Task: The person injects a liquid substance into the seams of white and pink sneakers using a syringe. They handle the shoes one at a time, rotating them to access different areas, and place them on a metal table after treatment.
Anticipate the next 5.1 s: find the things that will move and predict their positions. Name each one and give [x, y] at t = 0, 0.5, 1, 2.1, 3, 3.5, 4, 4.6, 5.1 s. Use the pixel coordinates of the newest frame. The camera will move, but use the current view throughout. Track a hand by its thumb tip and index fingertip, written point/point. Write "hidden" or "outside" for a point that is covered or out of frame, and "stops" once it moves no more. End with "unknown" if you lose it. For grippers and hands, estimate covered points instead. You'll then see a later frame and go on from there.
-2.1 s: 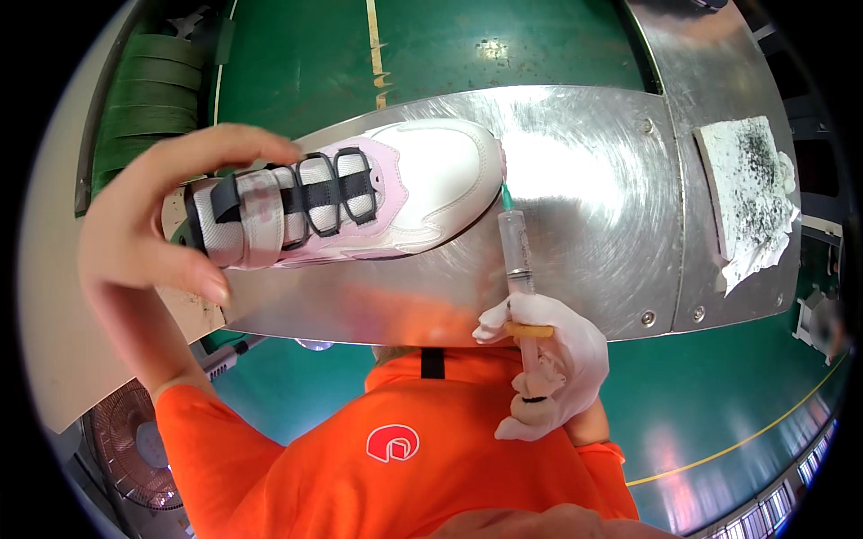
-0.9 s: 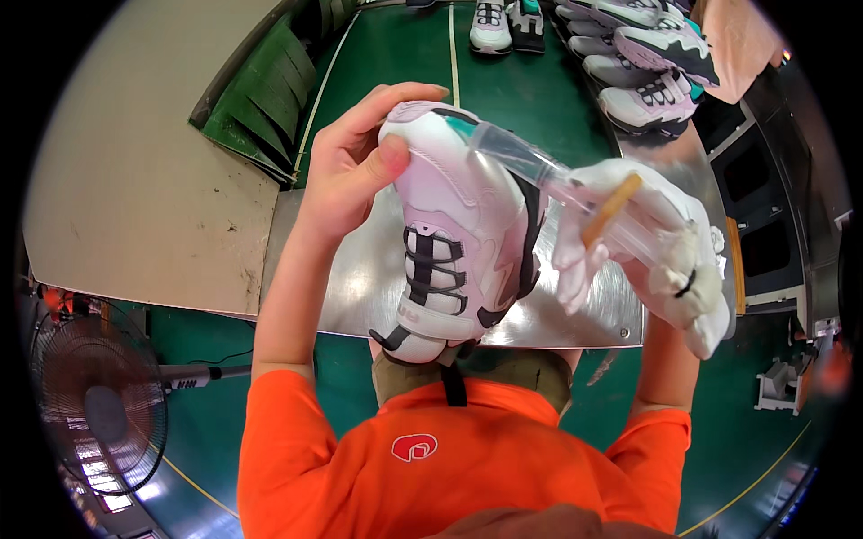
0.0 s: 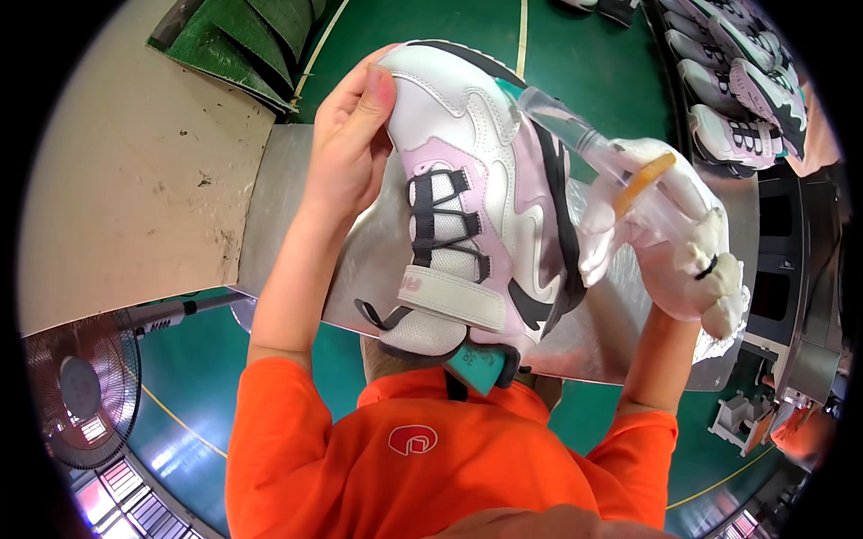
clear syringe with green needle: [600, 154] [592, 154] [597, 178] [622, 226] hidden [824, 361] [784, 374] [679, 334] [688, 338]
white and pink sneaker: [479, 209] [469, 205] [472, 211] [488, 201] [628, 409] [649, 407] [655, 294] [526, 296] [489, 217]
left hand: [378, 67]/[413, 47] [375, 71]/[408, 53] [371, 69]/[410, 62] [394, 68]/[415, 60] [704, 407]/[763, 328] [721, 411]/[765, 349] [736, 223]/[719, 132] [445, 322]/[455, 316] [438, 285]/[482, 271]
right hand: [720, 284]/[580, 147] [708, 301]/[581, 147] [677, 318]/[590, 178] [684, 345]/[633, 225] unknown

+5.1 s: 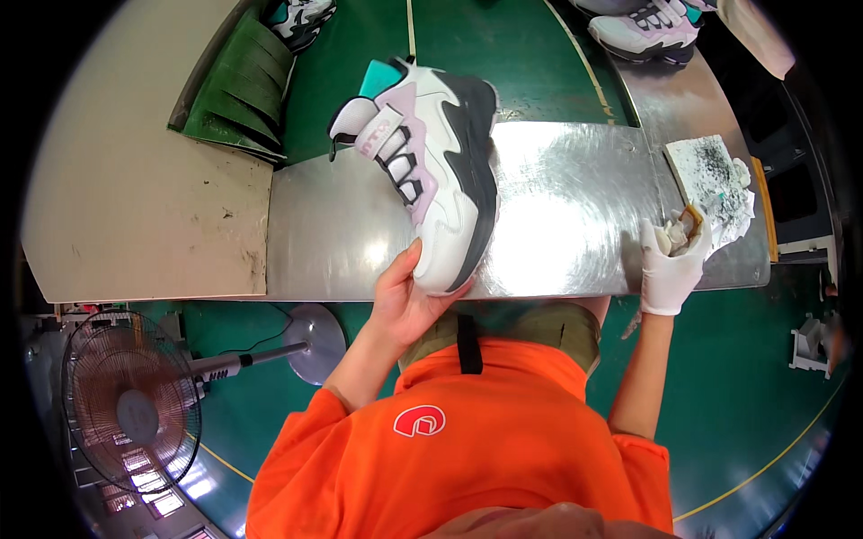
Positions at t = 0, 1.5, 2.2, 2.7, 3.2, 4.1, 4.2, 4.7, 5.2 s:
clear syringe with green needle: [689, 224] [578, 178] [598, 180] [685, 219] [703, 262] [686, 220] [694, 220] [694, 211] [698, 218]
white and pink sneaker: [431, 175] [436, 170] [448, 165] [412, 51] outside outside stops
white and pink sneaker: outside outside outside outside outside outside [537, 18] [492, 165] [441, 214]
left hand: [409, 241]/[447, 223] [415, 245]/[459, 230] [433, 239]/[473, 231] [379, 94]/[402, 97] outside outside [502, 63]/[505, 54] [527, 282]/[562, 234] [395, 254]/[405, 233]
right hand: [644, 221]/[688, 206] [544, 251]/[532, 197] [547, 252]/[553, 191] [637, 236]/[682, 205] [634, 293]/[685, 260] [632, 235]/[681, 211] [646, 229]/[690, 207] [661, 221]/[692, 200] [669, 249]/[690, 209]

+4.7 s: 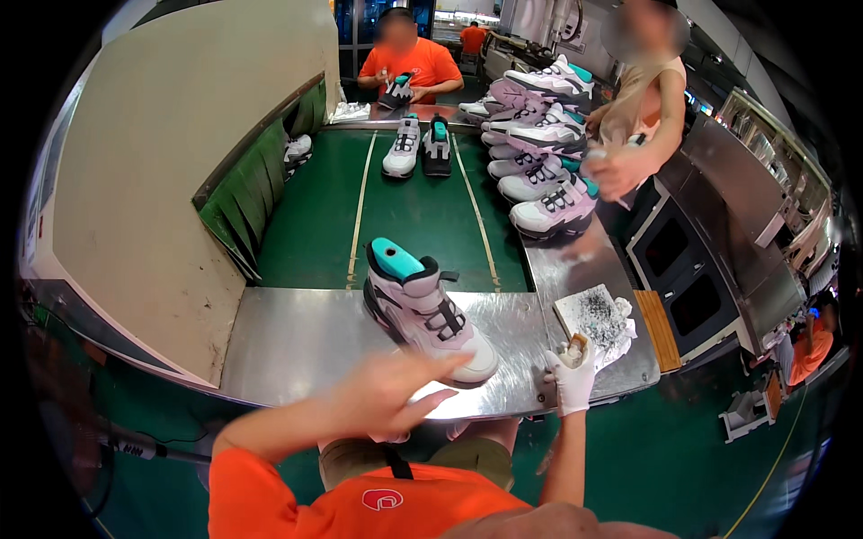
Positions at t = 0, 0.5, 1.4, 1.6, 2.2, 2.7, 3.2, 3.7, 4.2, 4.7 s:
clear syringe with green needle: [577, 344] [578, 346] [505, 361] [504, 361] [498, 362] [515, 370] [521, 381] [512, 391] [489, 384] [472, 379]
white and pink sneaker: [427, 317] [391, 345] [372, 361] [372, 361] [376, 367] [380, 376] [386, 373] [390, 367] [408, 335] [408, 318]
left hand: [447, 392]/[469, 361] [352, 371]/[367, 354] [353, 411]/[363, 407] [355, 410]/[364, 405] [351, 419]/[362, 409] [352, 421]/[367, 416] [366, 423]/[375, 411] [360, 414]/[379, 401] [355, 369]/[372, 334] [355, 338]/[369, 298]
right hand: [550, 356]/[576, 337] [555, 373]/[572, 342] [611, 378]/[520, 356] [608, 376]/[521, 355] [591, 378]/[516, 357] [605, 389]/[529, 366] [600, 421]/[534, 382] [561, 471]/[516, 395] [493, 465]/[486, 395] [465, 445]/[469, 383]

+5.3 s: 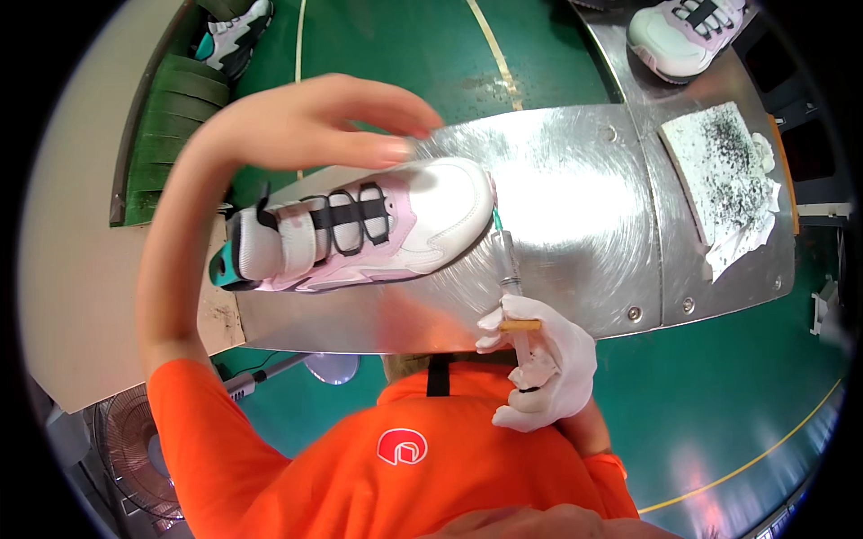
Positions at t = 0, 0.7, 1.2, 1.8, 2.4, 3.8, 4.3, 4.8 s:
clear syringe with green needle: [512, 294] [345, 450] [179, 210] [300, 138] [339, 157] hidden [694, 249] [714, 270]
white and pink sneaker: [357, 229] [230, 319] [255, 259] [295, 223] [291, 227] [390, 531] [346, 142] outside
left hand: [407, 164]/[429, 125] [129, 298]/[195, 136] [161, 206]/[184, 150] [194, 177]/[222, 150] [205, 174]/[237, 156] [669, 438]/[743, 291] [340, 26]/[357, 42] outside/[347, 5]
right hand: [487, 411]/[500, 302] outside/[355, 417] [120, 339]/[231, 150] [270, 179]/[347, 114] [331, 239]/[384, 151] unknown

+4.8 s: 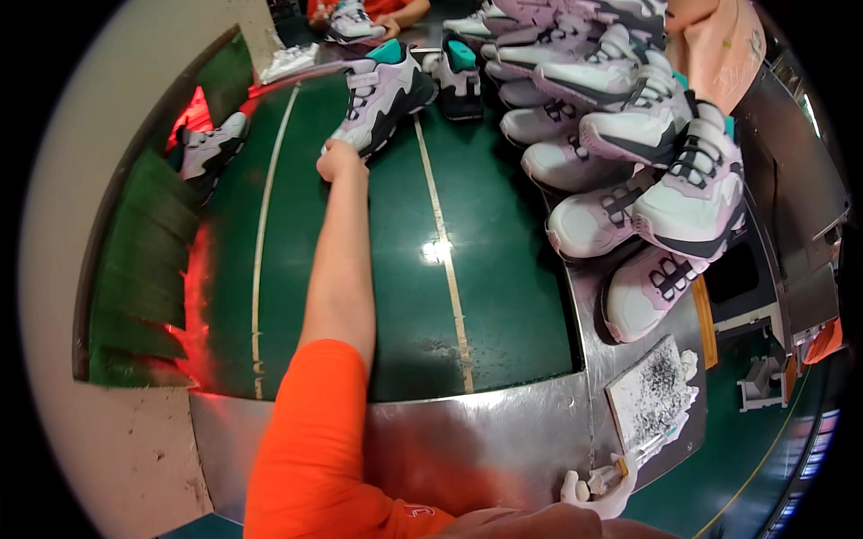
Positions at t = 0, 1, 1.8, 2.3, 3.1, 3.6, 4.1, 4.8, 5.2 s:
clear syringe with green needle: [634, 458] [617, 447] [624, 431] [624, 486] [592, 517] [557, 523] [554, 521] [672, 443] [656, 464]
white and pink sneaker: [380, 101] [424, 99] [424, 99] hidden hidden hidden hidden hidden hidden
white and pink sneaker: [690, 186] [515, 337] [414, 503] outside outside [383, 538] outside outside outside
left hand: [330, 138]/[333, 154] [462, 424]/[479, 390] [381, 522]/[373, 494] outside outside outside unknown
right hand: [577, 478]/[624, 456] [571, 457]/[626, 431] [584, 447]/[631, 407] [615, 505]/[625, 468] outside/[602, 507] outside outside [714, 495]/[688, 452] [687, 503]/[672, 475]

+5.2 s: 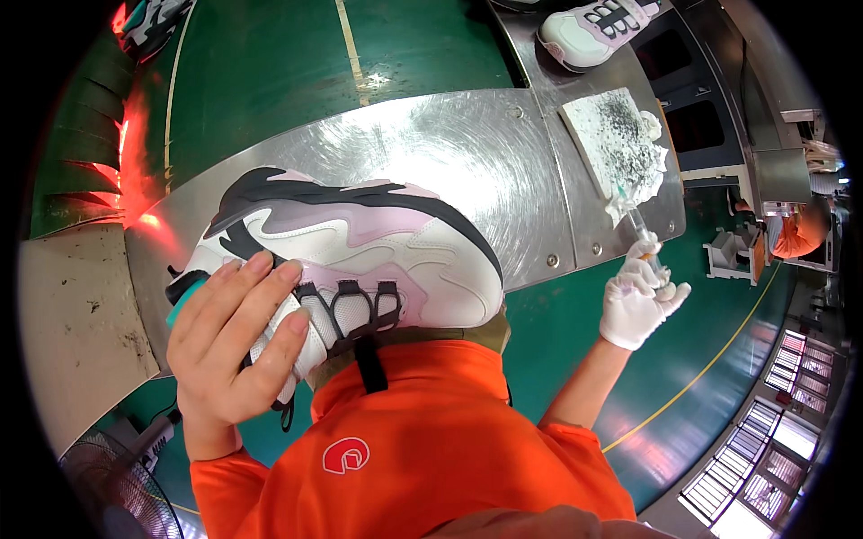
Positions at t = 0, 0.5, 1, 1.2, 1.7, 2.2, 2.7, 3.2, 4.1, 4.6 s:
clear syringe with green needle: [641, 232] [611, 245] [534, 234] [530, 231] [522, 230] [530, 238] [551, 253] [570, 262] [565, 294] [565, 305]
white and pink sneaker: [344, 267] [309, 267] [302, 263] [299, 264] [297, 264] [312, 264] [330, 269] [362, 277] [376, 271] [372, 268]
left hand: [290, 317]/[297, 315] [297, 323]/[299, 320] [302, 326]/[301, 321] [301, 328]/[307, 321] [303, 327]/[308, 320] [301, 327]/[300, 337] [292, 323]/[302, 322] [322, 352]/[332, 345] [360, 351]/[343, 344] [346, 344]/[339, 332]
right hand: [688, 288]/[663, 246] [619, 272]/[614, 239] [704, 288]/[608, 243] [704, 281]/[600, 241] [715, 288]/[606, 246] [717, 300]/[592, 252] [701, 318]/[559, 240] [682, 327]/[580, 250] [646, 391]/[598, 324] [620, 401]/[557, 306]

